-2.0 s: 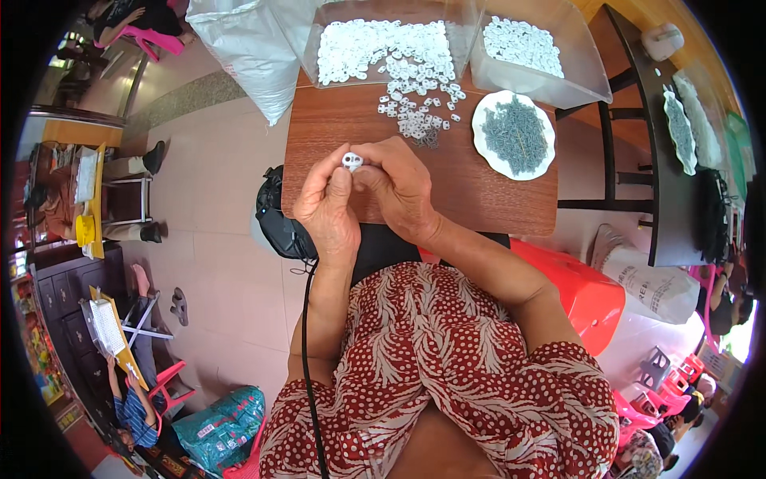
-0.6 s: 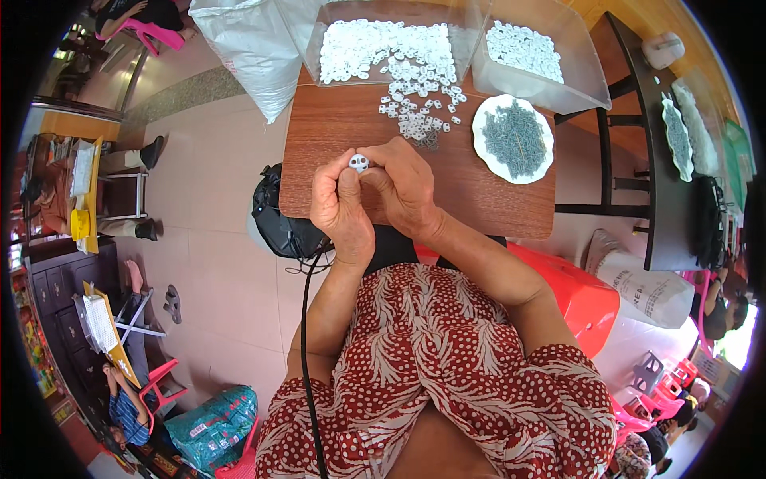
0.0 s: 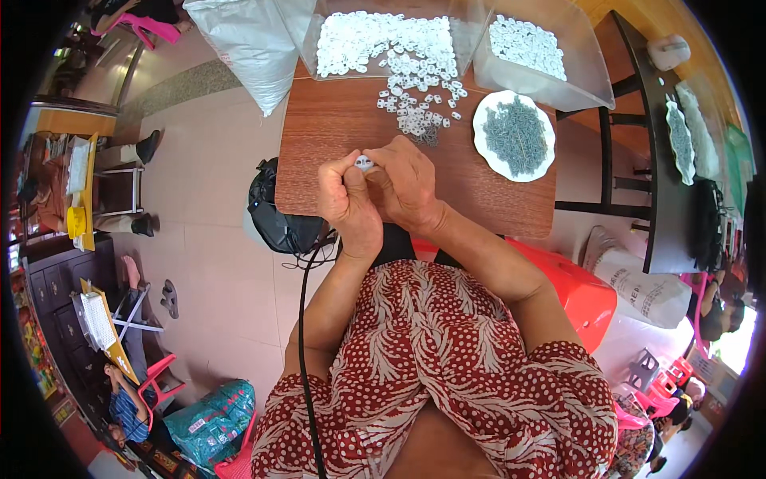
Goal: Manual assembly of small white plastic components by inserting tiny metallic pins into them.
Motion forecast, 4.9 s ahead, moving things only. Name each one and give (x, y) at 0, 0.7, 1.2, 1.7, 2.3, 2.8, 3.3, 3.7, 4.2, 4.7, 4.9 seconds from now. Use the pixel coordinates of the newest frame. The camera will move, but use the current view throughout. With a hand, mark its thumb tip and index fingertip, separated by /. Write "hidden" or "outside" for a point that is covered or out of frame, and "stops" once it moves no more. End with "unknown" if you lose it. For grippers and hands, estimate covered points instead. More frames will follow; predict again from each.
white plastic two-hole cord lock: (364, 163) (372, 174) (387, 162) hidden hidden hidden hidden hidden hidden hidden hidden
small translucent white plastic insert: hidden hidden hidden hidden hidden (394, 131) (400, 155) (381, 168) (374, 171) (379, 165) (385, 164)
left hand: (354, 169)/(357, 157) (359, 182)/(361, 164) (374, 164)/(378, 154) (389, 138)/(388, 129) (398, 123)/(396, 118) (386, 130)/(389, 129) (395, 155)/(399, 158) (374, 157)/(379, 161) (372, 167)/(375, 162) (376, 162)/(379, 162) (383, 165)/(386, 160)
right hand: (372, 166)/(372, 149) (371, 179)/(378, 159) (393, 163)/(392, 156) (537, 87)/(538, 83) (535, 82)/(538, 75) (443, 131)/(442, 123) (405, 158)/(405, 158) (403, 160)/(402, 156) (404, 147)/(402, 141) (402, 165)/(405, 161) (401, 172)/(404, 169)

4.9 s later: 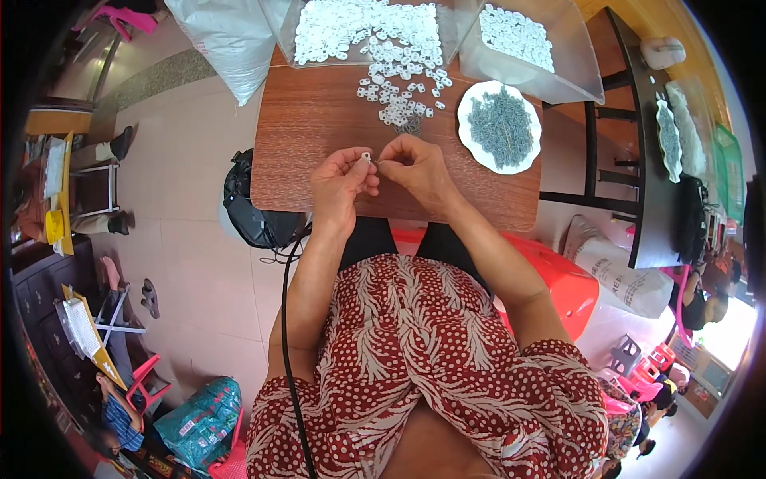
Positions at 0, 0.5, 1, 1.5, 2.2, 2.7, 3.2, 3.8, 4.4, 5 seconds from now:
small translucent white plastic insert: (366, 157) (369, 162) (370, 164) (370, 165) (371, 171) (364, 165) (364, 164) (350, 159) (356, 158) (359, 159)
tiny metal spring pin: (377, 162) (376, 166) (376, 168) (376, 169) (376, 171) (370, 166) (368, 165) (358, 159) (363, 159) (366, 159)
left hand: (364, 157)/(367, 152) (368, 162)/(372, 162) (370, 164)/(373, 163) (369, 166)/(374, 164) (371, 172)/(374, 169) (362, 167)/(367, 162) (362, 166)/(369, 165) (350, 158)/(354, 156) (352, 157)/(357, 156) (356, 158)/(360, 157)
right hand: (383, 165)/(386, 161) (384, 170)/(383, 160) (382, 170)/(384, 159) (381, 170)/(383, 161) (382, 170)/(383, 163) (377, 168)/(375, 162) (373, 166)/(376, 163) (402, 99)/(399, 99) (433, 86)/(433, 80) (411, 75)/(418, 68)

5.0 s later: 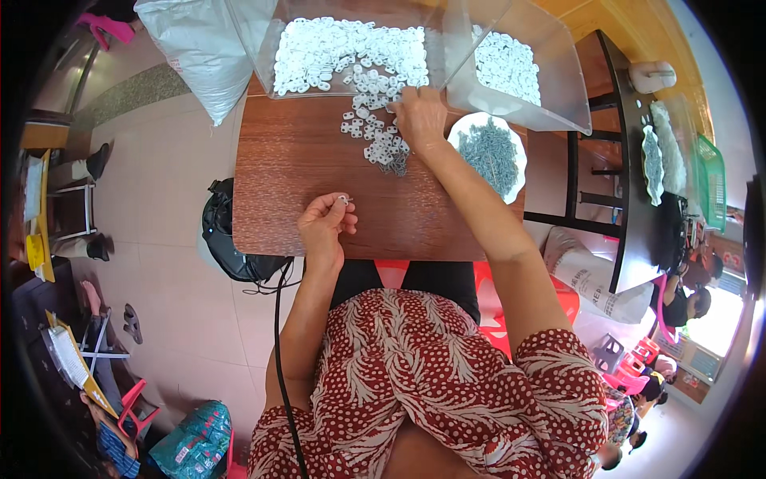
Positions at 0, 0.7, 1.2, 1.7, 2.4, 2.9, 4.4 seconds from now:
small translucent white plastic insert: (343, 199) (342, 200) (342, 200) (351, 200) (356, 202) (361, 217) (370, 217)
tiny metal spring pin: (351, 199) (350, 200) (350, 201) (358, 200) (364, 204) (367, 217) hidden
white oval plastic cord lock shell: hidden hidden hidden (395, 128) (378, 202) (380, 209) (375, 214)
left hand: (341, 198)/(344, 197) (340, 199)/(344, 197) (339, 200)/(343, 199) (348, 200)/(351, 197) (352, 202)/(358, 198) (360, 218)/(362, 209) (370, 220)/(371, 208)
right hand: (396, 105)/(404, 98) (415, 102)/(417, 104) (406, 112)/(404, 107) (395, 132)/(398, 123) (381, 207)/(378, 196) (388, 213)/(380, 202) (381, 220)/(378, 206)

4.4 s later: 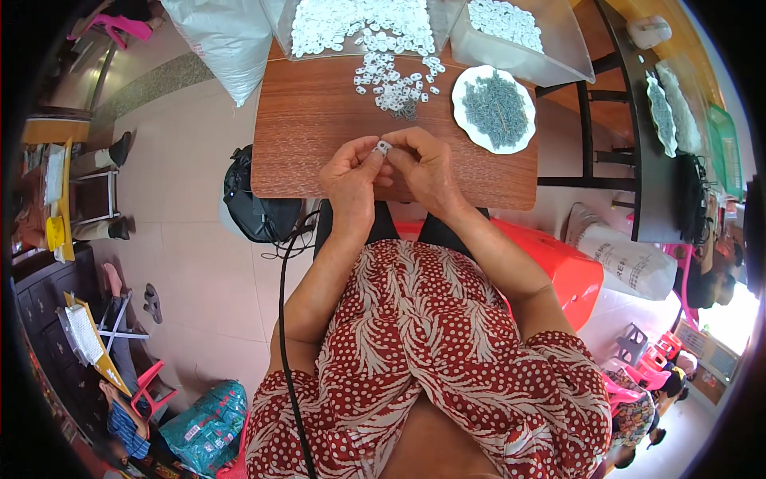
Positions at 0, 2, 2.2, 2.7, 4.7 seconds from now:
left hand: (379, 151)/(380, 141) (373, 135)/(374, 132) (372, 140)/(377, 132) (373, 144)/(375, 137) (373, 137)/(379, 132)
right hand: (390, 153)/(387, 140) (388, 152)/(388, 130) (386, 153)/(388, 133) (389, 152)/(387, 136) (381, 139)/(388, 128)

